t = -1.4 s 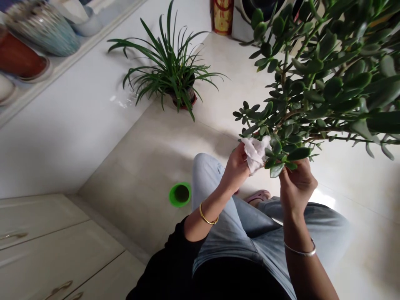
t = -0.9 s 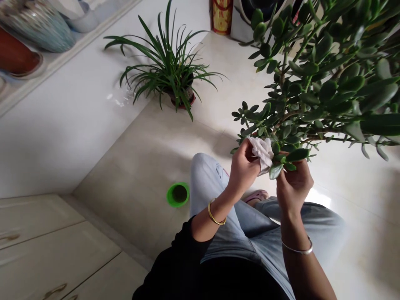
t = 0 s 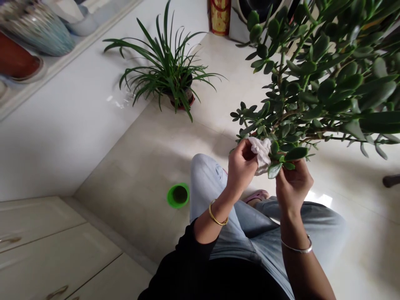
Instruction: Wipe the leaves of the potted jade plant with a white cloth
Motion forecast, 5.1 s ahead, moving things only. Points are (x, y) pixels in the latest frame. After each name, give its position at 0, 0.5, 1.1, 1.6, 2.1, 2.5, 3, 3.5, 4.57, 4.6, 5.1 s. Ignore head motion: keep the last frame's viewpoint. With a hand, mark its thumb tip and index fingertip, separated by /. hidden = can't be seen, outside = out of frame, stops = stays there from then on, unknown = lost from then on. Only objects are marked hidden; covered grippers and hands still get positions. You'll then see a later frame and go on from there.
white cloth: (261, 153) (253, 144) (252, 150) (255, 150) (262, 152) (264, 147) (265, 148) (262, 149) (248, 148) (246, 149) (249, 173)
left hand: (269, 152)/(261, 147) (261, 141)/(257, 134) (261, 153)/(260, 150) (268, 148)/(264, 146) (273, 155)/(267, 142) (272, 143)/(269, 138) (274, 150)/(267, 141) (272, 146)/(266, 140) (258, 143)/(251, 139) (256, 144)/(248, 140) (253, 162)/(247, 162)

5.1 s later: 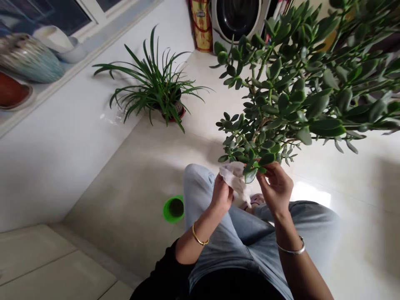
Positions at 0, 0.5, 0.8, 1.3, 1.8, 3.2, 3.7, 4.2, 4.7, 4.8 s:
white cloth: (235, 180) (221, 160) (237, 183) (251, 175) (243, 171) hidden (241, 176) (241, 175) (235, 166) (235, 165)
left hand: (237, 170)/(233, 170) (221, 154)/(219, 155) (238, 169)/(237, 170) (246, 163)/(246, 164) (242, 159)/(242, 159) unknown
right hand: (256, 171)/(256, 167) (262, 170)/(261, 168) (272, 164)/(272, 161) (274, 161)/(271, 158) (261, 168)/(259, 164) (260, 165)/(254, 163) (260, 165)/(253, 163) (258, 166)/(254, 165) (257, 169)/(253, 168) (257, 170)/(253, 169)

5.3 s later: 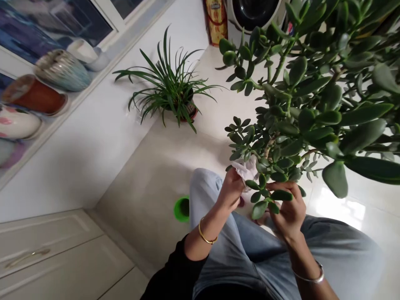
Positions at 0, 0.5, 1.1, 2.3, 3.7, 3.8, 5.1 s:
white cloth: (246, 169) (249, 167) (249, 166) (255, 162) (245, 163) (245, 163) (250, 173)
left hand: (260, 173)/(255, 169) (261, 174)/(252, 166) (258, 173)/(252, 167) (263, 170)/(259, 165) (257, 165)/(250, 161) (257, 166)/(251, 161) (263, 180)/(254, 172)

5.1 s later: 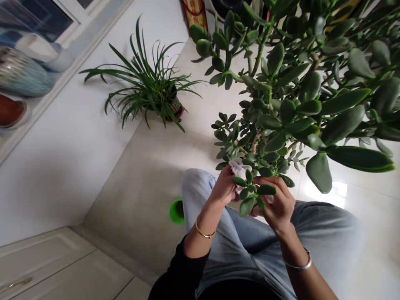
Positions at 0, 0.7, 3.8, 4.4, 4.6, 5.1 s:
white cloth: (238, 171) (237, 170) (239, 198) (282, 186) (268, 196) (263, 178)
left hand: (252, 177)/(243, 170) (251, 179)/(245, 175) (246, 201)/(246, 193) (241, 177)/(244, 175) (241, 175)/(246, 174) (242, 175)/(250, 176)
right hand: (258, 189)/(253, 184) (259, 188)/(253, 184) (262, 194)/(268, 184) (278, 189)/(276, 192) (262, 189)/(259, 193) (268, 189)/(260, 190)

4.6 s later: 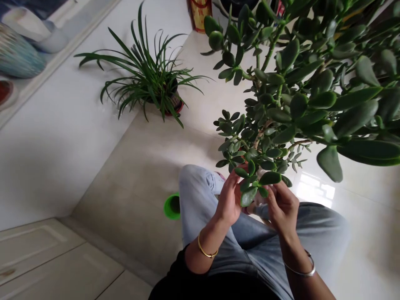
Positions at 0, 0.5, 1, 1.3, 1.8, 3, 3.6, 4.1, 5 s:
white cloth: (267, 193) (264, 176) (270, 183) (273, 188) (280, 196) (296, 190) (305, 199) (280, 172) (277, 171)
left hand: (243, 172)/(247, 171) (245, 172)/(251, 173) (244, 171)/(250, 174) (243, 170)/(250, 171) (246, 167)/(247, 167) (244, 172)/(248, 158) (252, 173)/(258, 162) (256, 166)/(266, 165) (259, 170)/(265, 165)
right hand: (263, 186)/(259, 190) (268, 187)/(261, 188) (268, 183)/(260, 182) (270, 185)/(259, 188) (285, 189)/(286, 199) (296, 195)/(304, 191) (286, 199)/(299, 199) (276, 193)/(270, 179) (278, 191)/(273, 176)

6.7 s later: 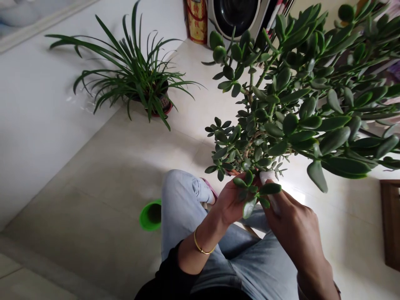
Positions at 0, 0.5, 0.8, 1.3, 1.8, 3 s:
white cloth: (267, 179) (263, 178) (264, 177) (266, 177) (276, 179) (269, 175)
right hand: (267, 195)/(262, 182) (264, 196)/(259, 184) (264, 196)/(259, 187) (267, 196)/(263, 185) (270, 182)/(265, 169) (265, 178)/(257, 167)

